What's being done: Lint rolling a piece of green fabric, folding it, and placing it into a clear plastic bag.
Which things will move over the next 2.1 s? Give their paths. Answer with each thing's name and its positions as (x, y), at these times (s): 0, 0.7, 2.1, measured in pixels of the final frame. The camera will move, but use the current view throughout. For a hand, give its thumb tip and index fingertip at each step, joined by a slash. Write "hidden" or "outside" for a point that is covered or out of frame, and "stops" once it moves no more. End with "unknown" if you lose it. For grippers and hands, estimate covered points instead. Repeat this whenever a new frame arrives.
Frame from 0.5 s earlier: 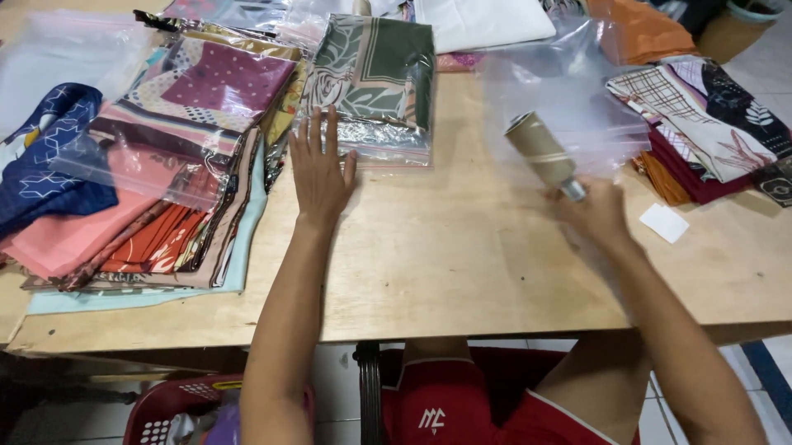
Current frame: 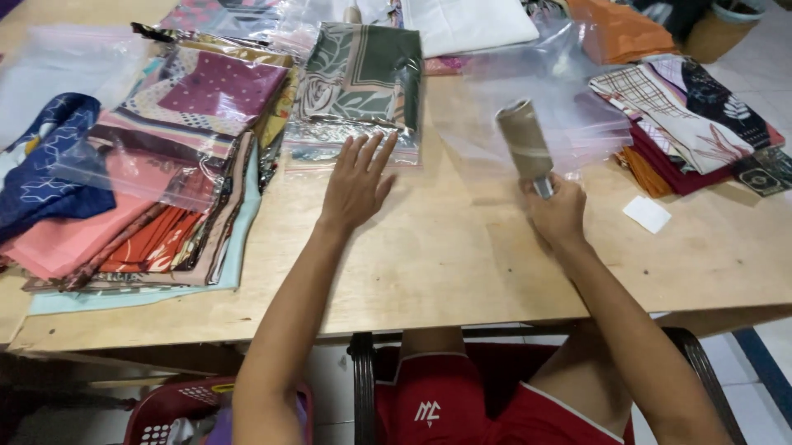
lint roller with brown roll: (526, 141) (587, 141) (572, 86)
empty clear plastic bags: (542, 109) (541, 112) (565, 110)
left hand: (399, 175)/(398, 137) (481, 129)/(463, 112) (358, 158)/(338, 135)
right hand: (527, 186)/(533, 191) (555, 162)/(566, 177) (581, 137)/(593, 108)

